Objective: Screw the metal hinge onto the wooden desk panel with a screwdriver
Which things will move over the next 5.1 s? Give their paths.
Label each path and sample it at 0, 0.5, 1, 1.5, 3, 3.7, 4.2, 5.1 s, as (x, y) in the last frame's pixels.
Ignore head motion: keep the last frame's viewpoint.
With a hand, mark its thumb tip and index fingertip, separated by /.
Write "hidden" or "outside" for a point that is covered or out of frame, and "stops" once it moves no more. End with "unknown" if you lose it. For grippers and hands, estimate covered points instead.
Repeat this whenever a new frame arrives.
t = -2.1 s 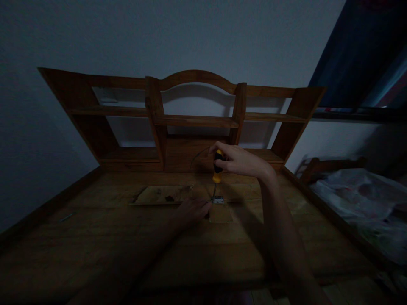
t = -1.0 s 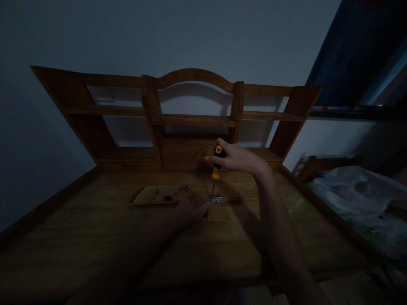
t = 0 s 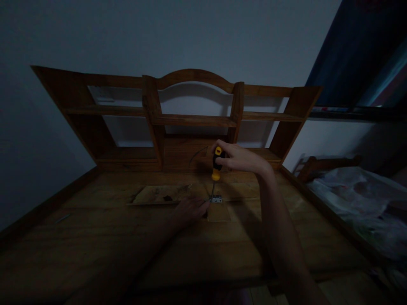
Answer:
yellow and black screwdriver: (216, 175) (215, 174) (214, 174) (215, 175) (214, 175) (218, 173) (218, 174) (235, 159)
right hand: (217, 160)/(213, 155) (213, 160)/(216, 155) (211, 162)/(214, 155) (215, 163)/(210, 155) (210, 164)/(209, 157) (215, 160)/(216, 154) (214, 161)/(216, 156) (235, 143)/(238, 140)

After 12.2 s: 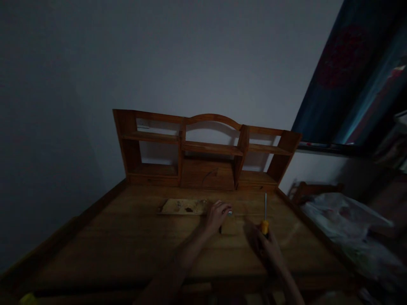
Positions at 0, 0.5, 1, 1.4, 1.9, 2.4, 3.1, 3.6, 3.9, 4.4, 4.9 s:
yellow and black screwdriver: (265, 226) (250, 216) (245, 217) stops
left hand: (231, 209)/(233, 209) (231, 211)/(233, 212) (232, 212)/(234, 210) (231, 213)/(234, 211) (231, 214)/(236, 212) (231, 215)/(236, 213) (228, 216)/(237, 214) (226, 216)/(237, 216) (224, 217)/(237, 216) (227, 217)/(238, 213) (239, 244)/(240, 211)
right hand: (256, 228)/(256, 227) (242, 218)/(243, 217) (239, 219)/(239, 218) (237, 220)/(238, 216) (238, 221)/(239, 217) (238, 221)/(240, 218) (239, 220)/(240, 218) stops

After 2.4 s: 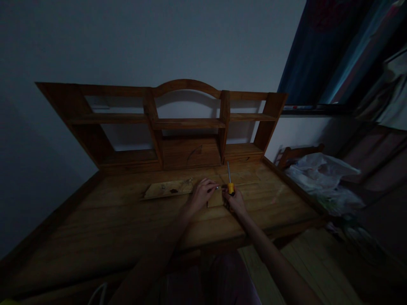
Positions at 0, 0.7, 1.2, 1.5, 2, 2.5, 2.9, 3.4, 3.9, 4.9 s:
yellow and black screwdriver: (231, 187) (231, 187) (231, 187) (232, 188) (232, 188) (232, 188) (235, 187) (235, 186) (242, 182) (228, 170)
left hand: (216, 188)/(221, 185) (213, 190)/(222, 186) (211, 190)/(222, 188) (210, 191)/(223, 188) (212, 190)/(223, 185) (224, 212)/(224, 183) (221, 205)/(225, 189) (208, 197)/(219, 189) stops
right hand: (223, 192)/(225, 189) (224, 192)/(226, 189) (223, 192)/(227, 190) (224, 191)/(228, 190) (224, 191)/(228, 191) (225, 191)/(227, 191) (228, 191)/(229, 191) (227, 189)/(229, 190) (245, 187)/(244, 180) (229, 166)/(238, 160)

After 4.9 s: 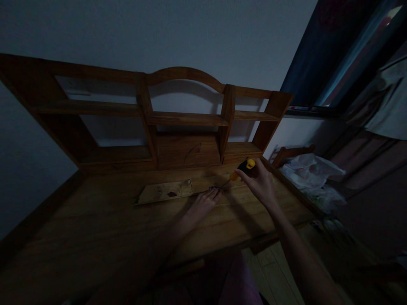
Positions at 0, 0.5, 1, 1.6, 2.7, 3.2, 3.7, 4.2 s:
yellow and black screwdriver: (236, 175) (232, 172) (228, 166) (226, 165) (223, 167) stops
right hand: (238, 171)/(246, 164) (230, 166)/(240, 161) (224, 157)/(234, 154) (225, 153)/(226, 145) (225, 153)/(222, 143) (224, 153)/(221, 142) (222, 155)/(217, 143) (221, 155)/(217, 139)

